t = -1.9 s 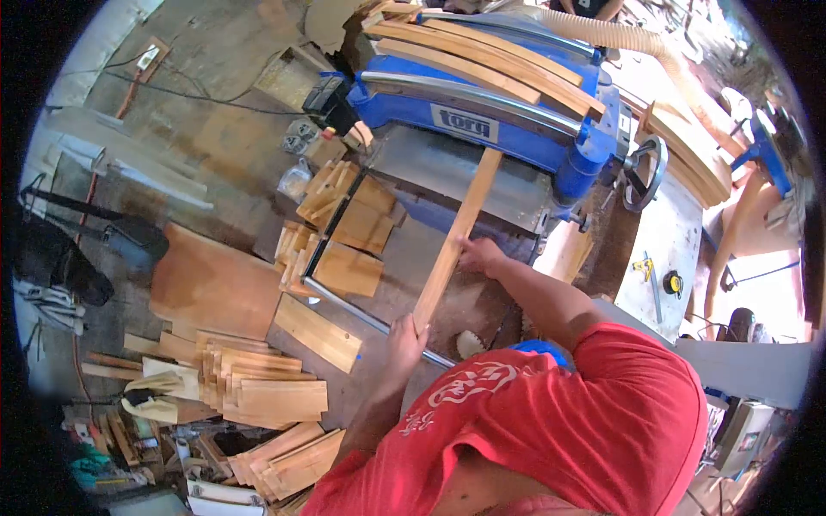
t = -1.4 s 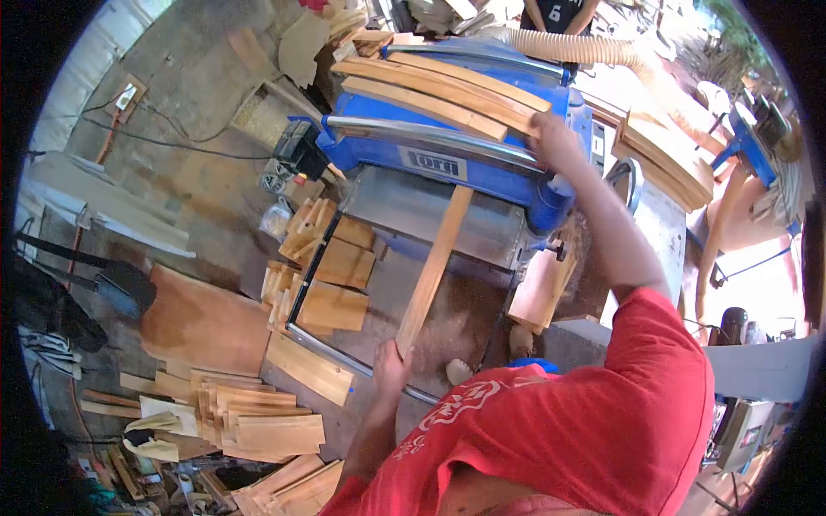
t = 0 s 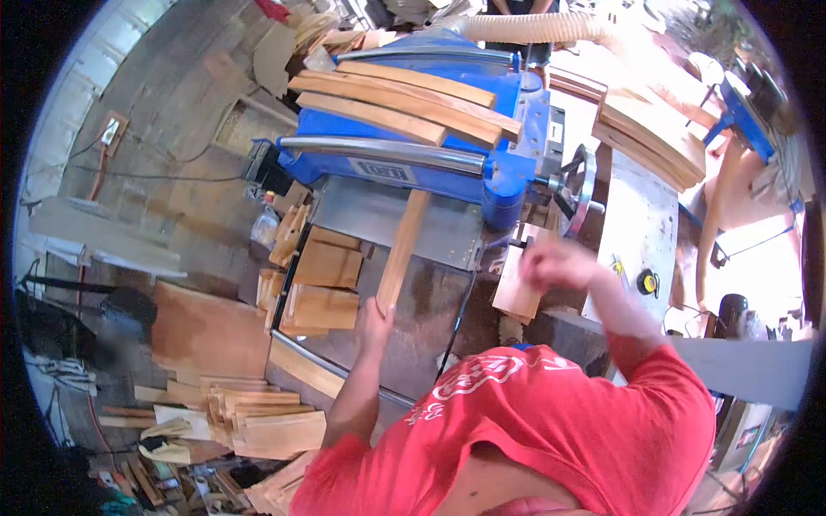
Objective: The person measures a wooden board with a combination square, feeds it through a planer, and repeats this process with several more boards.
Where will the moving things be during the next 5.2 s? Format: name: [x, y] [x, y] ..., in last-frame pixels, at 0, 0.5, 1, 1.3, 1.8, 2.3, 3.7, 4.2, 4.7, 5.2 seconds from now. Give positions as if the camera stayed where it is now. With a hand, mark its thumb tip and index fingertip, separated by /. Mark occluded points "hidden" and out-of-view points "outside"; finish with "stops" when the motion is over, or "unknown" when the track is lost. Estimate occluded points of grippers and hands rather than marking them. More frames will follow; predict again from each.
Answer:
light wooden board: [410, 226] [412, 217] [413, 212] [414, 208] [409, 215] [409, 215] [409, 215] hidden hidden hidden
long curved wooden board: [416, 94] [416, 94] [416, 94] [406, 92] [444, 73] [398, 190] [334, 225] [420, 82] [445, 96] [445, 96]
wooden board with dark face: [398, 103] [398, 103] [398, 103] [398, 103] [398, 103] [398, 103] [398, 103] [398, 103] [402, 104] [397, 86]
left hand: [392, 306]/[376, 302] [396, 290]/[380, 279] [397, 271]/[382, 261] [400, 260]/[385, 250] [426, 219]/[421, 206] [407, 210]/[407, 200] [367, 293]/[358, 274] [456, 148]/[438, 134] [456, 151]/[444, 138] [442, 130]/[428, 124]
right hand: [530, 277]/[530, 274] [508, 297]/[510, 288] [509, 133]/[509, 116] [508, 132]/[514, 117] [552, 102]/[565, 101] [478, 362]/[483, 327] [397, 349]/[395, 311] [488, 121]/[493, 103] [485, 136]/[485, 112] [478, 101]/[487, 96]

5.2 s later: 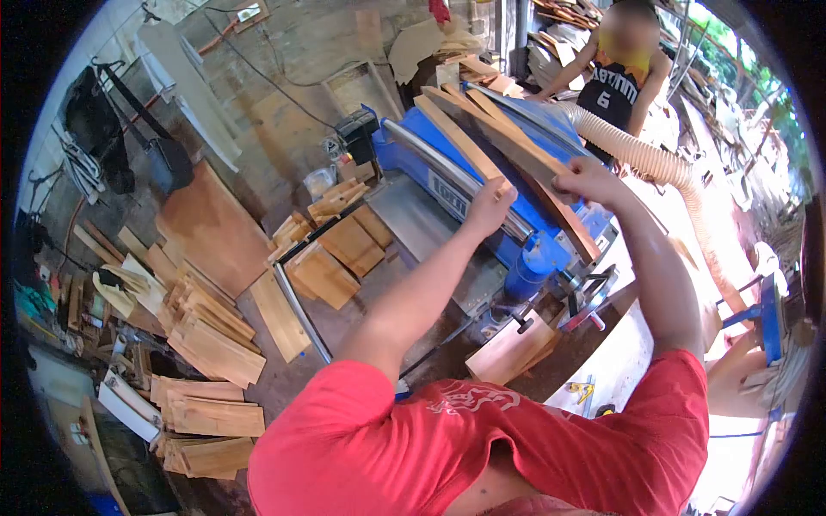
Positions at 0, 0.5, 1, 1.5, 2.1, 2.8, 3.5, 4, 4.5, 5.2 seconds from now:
wooden board with dark face: [503, 138] [465, 202] [377, 313] [397, 291] [413, 275] [432, 261] [442, 250] [447, 249] [418, 275] [426, 269]
left hand: [517, 192]/[509, 181] [475, 222]/[469, 214] [322, 376]/[321, 348] [357, 339]/[357, 308] [367, 319]/[365, 290] [390, 302]/[382, 280] [407, 287]/[399, 263] [419, 276]/[410, 251] [382, 310]/[373, 292] [392, 306]/[381, 291]
right hand: [555, 186]/[564, 186] [487, 374]/[503, 337] [453, 398]/[470, 376] [433, 412]/[454, 393] [469, 380]/[483, 363] [471, 371]/[483, 358] [481, 383]/[493, 373] stops

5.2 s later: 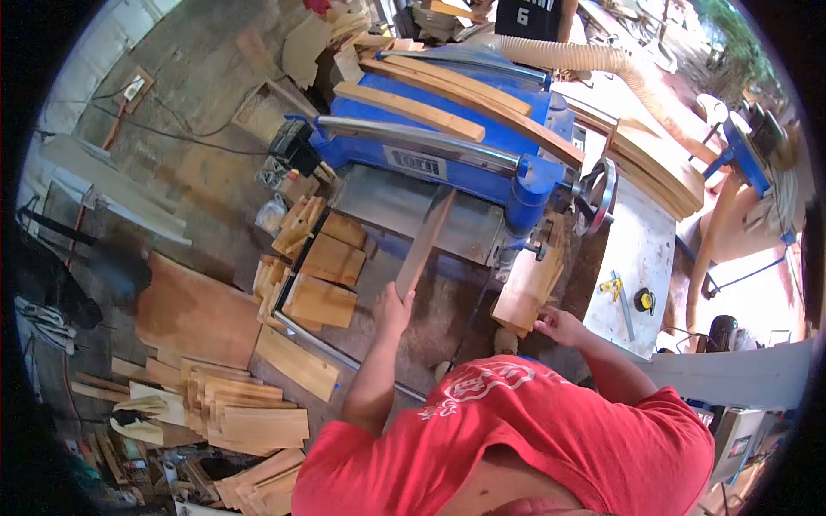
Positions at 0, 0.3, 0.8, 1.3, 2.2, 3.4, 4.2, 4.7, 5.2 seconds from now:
light wooden board: hidden hidden [596, 43] [611, 76] [625, 258] [605, 263] [605, 268] stops
wooden board with dark face: [425, 243] [427, 239] [428, 238] [433, 227] [433, 227] hidden hidden hidden hidden
yellow combination square: [618, 294] [618, 294] [618, 294] [618, 294] [618, 294] [660, 248] [661, 253] [642, 249] [627, 262]
left hand: [412, 293]/[394, 284] [417, 284]/[400, 276] [418, 306]/[395, 286] [414, 374]/[390, 356] [611, 309]/[600, 299] [599, 312]/[588, 296] [596, 322]/[589, 305] [610, 288]/[601, 276] [611, 262]/[605, 254]
right hand: [537, 325]/[542, 312] [546, 304]/[544, 289] [616, 67]/[631, 57] [638, 132]/[643, 124] [606, 321]/[612, 320] [654, 273]/[661, 266] [641, 304]/[646, 287] [653, 272]/[657, 261] [645, 273]/[640, 263]

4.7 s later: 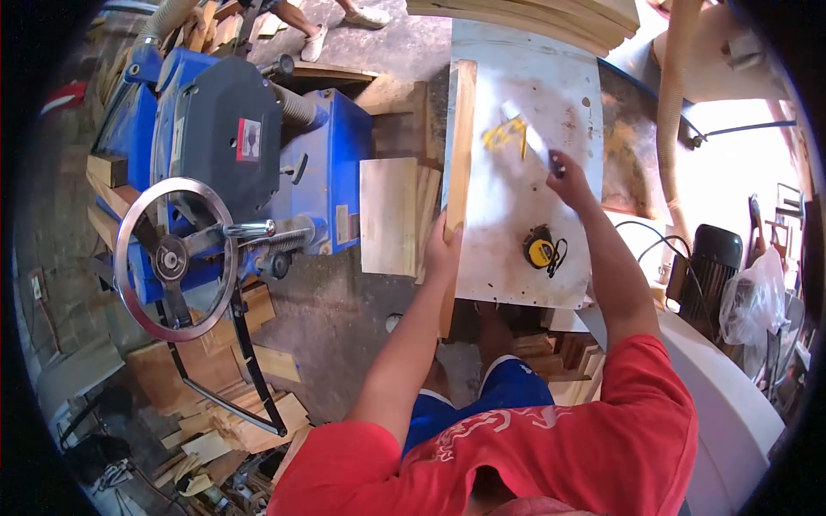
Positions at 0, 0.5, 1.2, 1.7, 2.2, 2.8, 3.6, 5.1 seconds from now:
light wooden board: [457, 193] [458, 191] [458, 188] [464, 190] [471, 189] [471, 189] [462, 187] [443, 209]
yellow combination square: [519, 135] [485, 174] [484, 173] [510, 172] [498, 180] [528, 157] [546, 153] [562, 169]
left hand: [460, 231]/[443, 213] [456, 181]/[448, 166] [465, 233]/[445, 204] [466, 264]/[452, 234] [469, 187]/[459, 170] [478, 224]/[457, 192] [470, 233]/[448, 207] [153, 368]/[140, 348]
right hand: [554, 170]/[559, 147] [532, 181]/[518, 163] [529, 178]/[514, 161] [553, 184]/[542, 165] [542, 187]/[528, 168] [562, 180]/[557, 161] [568, 206]/[575, 183] [148, 304]/[102, 250]

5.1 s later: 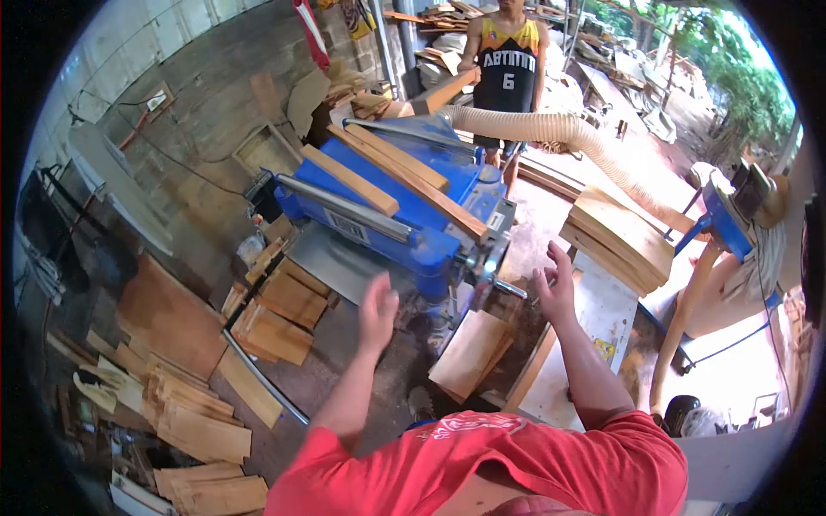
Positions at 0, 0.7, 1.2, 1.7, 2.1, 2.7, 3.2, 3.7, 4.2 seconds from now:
wooden board with dark face: [443, 93] [463, 160] [336, 258] [285, 326] [311, 345] [326, 315] [339, 306] [344, 299] [357, 290]
left hand: [396, 296]/[387, 276] [470, 175]/[468, 176] [325, 370]/[342, 348] [279, 426]/[278, 400] [282, 416]/[280, 397] [303, 370]/[293, 360] [313, 358]/[304, 347] [317, 346]/[309, 337] [329, 334]/[319, 325]
right hand: [537, 273]/[552, 245] [502, 298]/[506, 294] [518, 253]/[522, 238] [316, 367]/[319, 348] [306, 357]/[309, 360] [343, 383]/[344, 367] stops

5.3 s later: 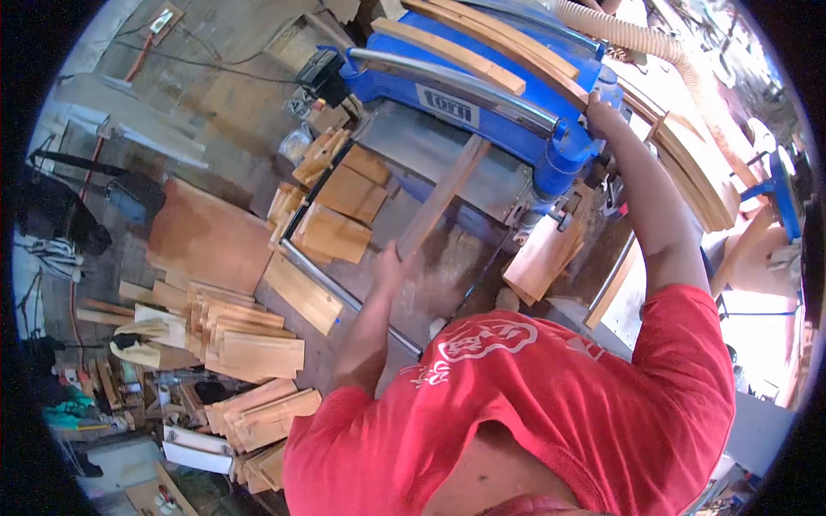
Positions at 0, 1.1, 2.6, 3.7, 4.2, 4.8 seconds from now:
wooden board with dark face: [444, 196] [465, 163] [465, 163] [465, 163] hidden hidden
left hand: [411, 252]/[400, 245] [399, 309]/[395, 309] [433, 303]/[430, 306] [464, 301]/[455, 307] stops
right hand: [594, 118]/[595, 101] [535, 126]/[540, 105] [539, 125]/[542, 105] [646, 194]/[659, 171] [635, 194]/[652, 168] [635, 195]/[651, 168]

